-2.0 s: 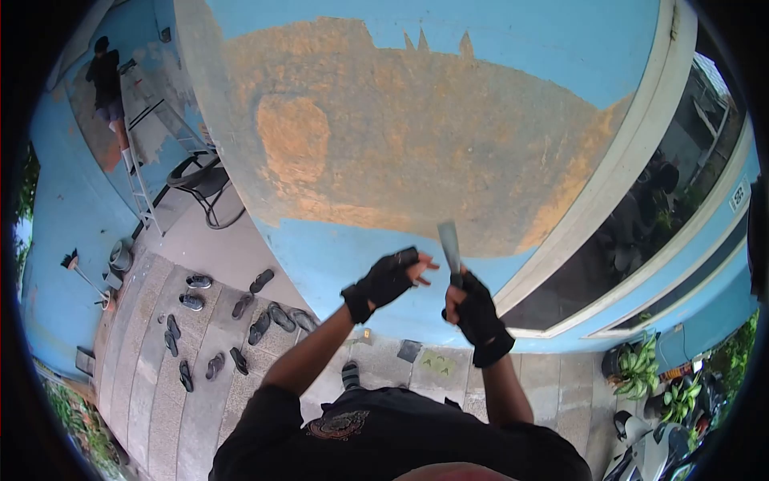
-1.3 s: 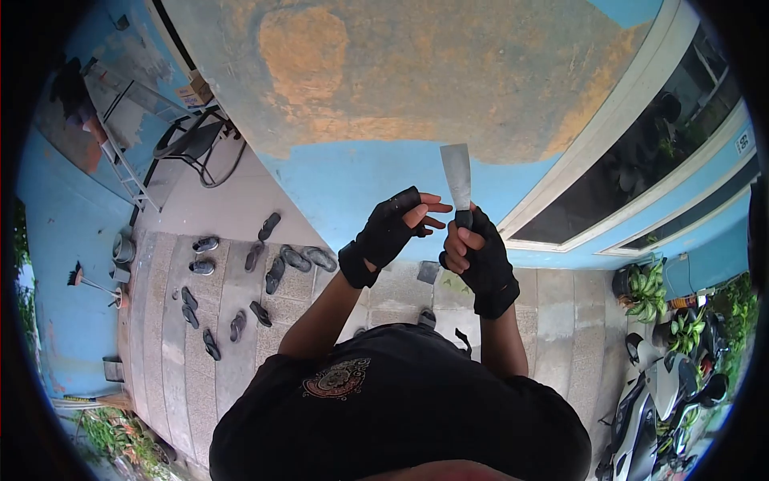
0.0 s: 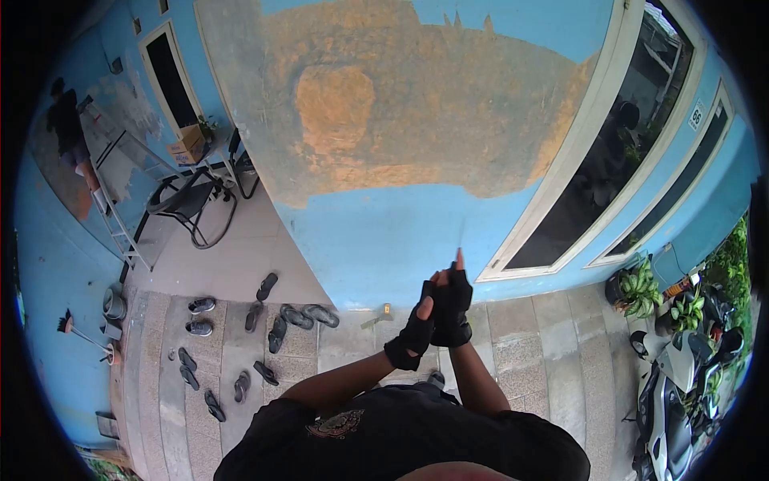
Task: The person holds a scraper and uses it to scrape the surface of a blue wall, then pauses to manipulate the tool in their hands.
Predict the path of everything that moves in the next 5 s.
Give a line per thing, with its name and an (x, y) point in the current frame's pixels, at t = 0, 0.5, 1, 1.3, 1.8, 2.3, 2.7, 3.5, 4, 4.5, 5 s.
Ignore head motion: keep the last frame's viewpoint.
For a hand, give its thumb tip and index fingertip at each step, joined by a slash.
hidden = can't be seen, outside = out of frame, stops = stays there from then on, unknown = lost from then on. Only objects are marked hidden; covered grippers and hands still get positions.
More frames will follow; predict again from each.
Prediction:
metal scraper with black handle: (460, 253) (534, 238) (501, 206) (472, 166) (463, 99) (459, 72) (454, 67) (464, 58) stops
left hand: (424, 296)/(441, 275) (478, 275)/(488, 265) (490, 262)/(489, 241) (479, 198)/(485, 179) (451, 89)/(463, 98) (455, 48)/(471, 62) (447, 38)/(467, 53) (454, 29)/(471, 38) stops
right hand: (445, 275)/(457, 250) (516, 259)/(531, 238) (494, 224)/(500, 203) (472, 183)/(465, 165) (468, 108)/(463, 102) (464, 85)/(464, 88) (459, 83)/(462, 90) (465, 74)/(475, 80) stops

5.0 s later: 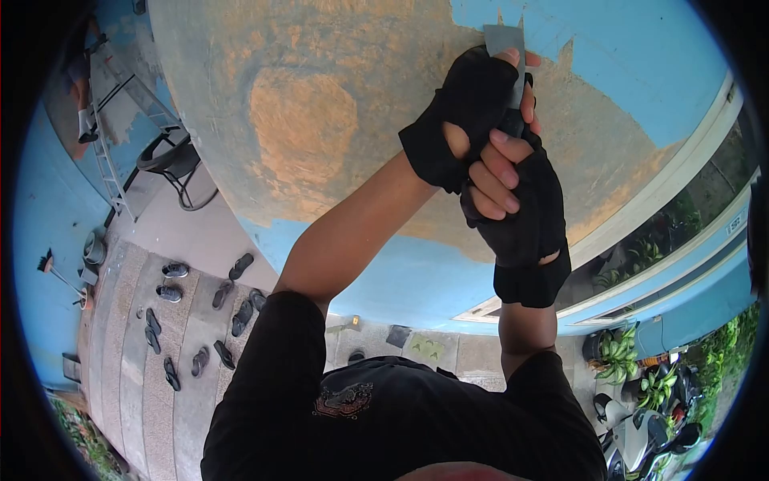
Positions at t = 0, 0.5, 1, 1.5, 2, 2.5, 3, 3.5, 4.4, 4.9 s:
metal scraper with black handle: (513, 103) (514, 100) (518, 95) (520, 95) (519, 93) (523, 92) (519, 91) (518, 102) (517, 68) (512, 72)
left hand: (514, 54)/(536, 69) (515, 50)/(538, 66) (516, 46)/(538, 62) (517, 51)/(541, 65) (517, 40)/(542, 56) (520, 37)/(550, 53) (517, 38)/(540, 52) (517, 48)/(536, 61) (512, 23)/(537, 46) (510, 40)/(533, 57)
right hand: (504, 132)/(518, 154) (507, 130)/(522, 151) (514, 127)/(526, 132) (513, 128)/(529, 130) (513, 126)/(533, 126) (513, 120)/(534, 136) (514, 116)/(532, 118) (508, 126)/(527, 128) (509, 106)/(523, 124) (505, 103)/(521, 126)

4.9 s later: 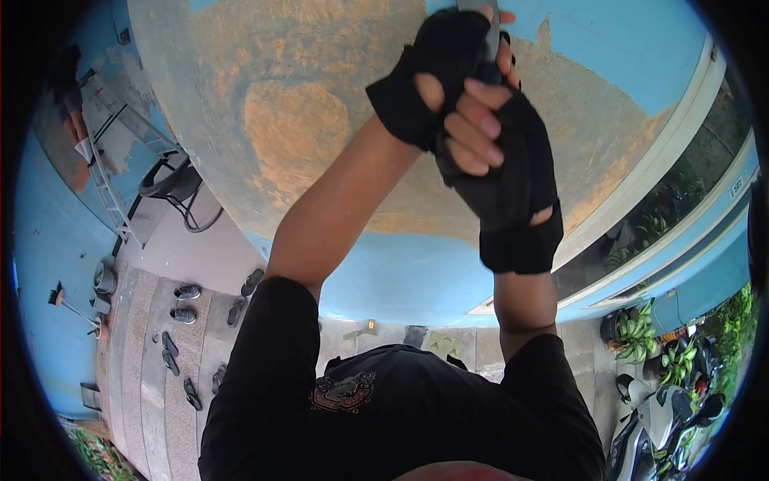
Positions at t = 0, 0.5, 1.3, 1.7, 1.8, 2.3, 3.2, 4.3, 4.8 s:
metal scraper with black handle: (489, 57) (488, 55) (487, 51) (487, 68) (486, 54) (492, 41) (502, 305) (438, 301) (461, 289)
left hand: (483, 27)/(509, 40) (486, 17)/(512, 30) (474, 13)/(506, 30) (470, 21)/(509, 33) (468, 24)/(510, 32) (475, 11)/(515, 15) (461, 321)/(482, 311) (386, 342)/(419, 325) (394, 368)/(422, 345)
right hand: (484, 86)/(504, 107) (480, 88)/(498, 92) (476, 85)/(495, 85) (473, 90)/(494, 77) (475, 87)/(495, 73) (479, 73)/(511, 67) (488, 332)/(495, 303) (417, 326)/(435, 299) (451, 305)/(452, 283)

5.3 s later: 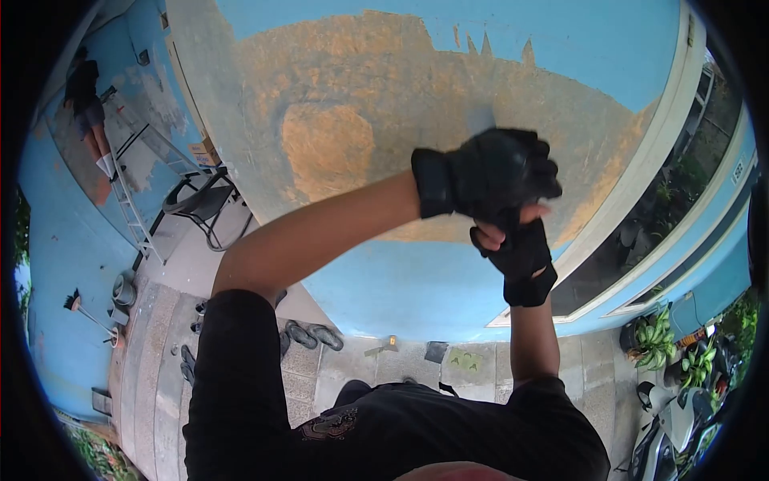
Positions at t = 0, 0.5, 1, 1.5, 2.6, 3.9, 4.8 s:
metal scraper with black handle: (487, 124) (513, 175) (485, 200) (491, 223) (489, 242) (468, 224) (500, 99)
left hand: (534, 217)/(537, 197) (454, 217)/(452, 185) (460, 241)/(464, 224) (473, 243)/(482, 236) (471, 263)/(480, 255) (476, 255)/(474, 251) (493, 63)/(512, 76)
right hand: (510, 206)/(498, 207) (499, 199)/(491, 161) (488, 216)/(470, 181) (491, 215)/(463, 212) (486, 235)/(464, 227) (515, 268)/(494, 227) (514, 129)/(514, 129)

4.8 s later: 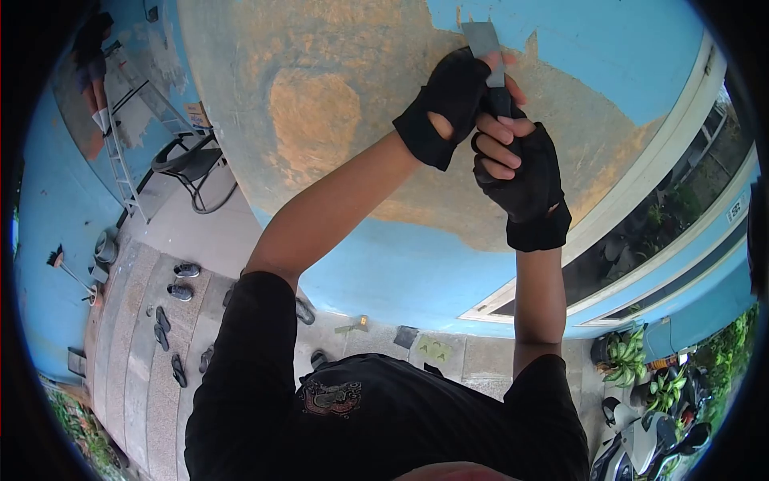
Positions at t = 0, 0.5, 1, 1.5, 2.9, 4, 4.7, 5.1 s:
metal scraper with black handle: (495, 84) (488, 82) (488, 81) (486, 79) (483, 62) (507, 116) (499, 111) (453, 231)
left hand: (492, 47)/(512, 64) (478, 40)/(504, 59) (477, 36)/(505, 48) (476, 37)/(505, 48) (468, 27)/(498, 41) (468, 90)/(481, 103) (480, 177)/(492, 160) (422, 265)/(429, 258)
right hand: (505, 115)/(505, 115) (492, 103)/(500, 111) (491, 98)/(499, 106) (487, 96)/(494, 96) (484, 88)/(495, 94) (506, 131)/(493, 122) (488, 158)/(477, 151) (448, 249)/(444, 228)

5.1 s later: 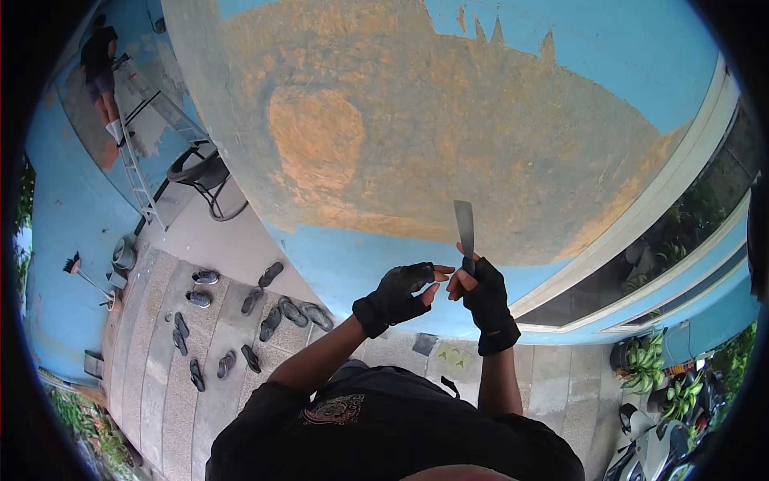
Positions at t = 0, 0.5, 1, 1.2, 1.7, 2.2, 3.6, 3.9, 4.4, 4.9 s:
metal scraper with black handle: (467, 251) (456, 275) (465, 281) (486, 256) (508, 98) (502, 83) (502, 82) (501, 73) (500, 70) (490, 59)
left hand: (435, 288)/(442, 281) (425, 289)/(438, 278) (447, 293)/(458, 274) (489, 250)/(498, 235) (489, 48)/(517, 83) (481, 34)/(509, 68) (481, 38)/(515, 75) (484, 33)/(516, 74) (480, 32)/(525, 81) (467, 21)/(514, 71)
right hand: (462, 270)/(458, 247) (449, 290)/(444, 275) (465, 299)/(453, 280) (487, 279)/(478, 268) (514, 116)/(510, 101) (503, 102)/(500, 65) (502, 100)/(510, 76) (498, 88)/(503, 61) (498, 93)/(498, 59) (492, 86)/(492, 49)

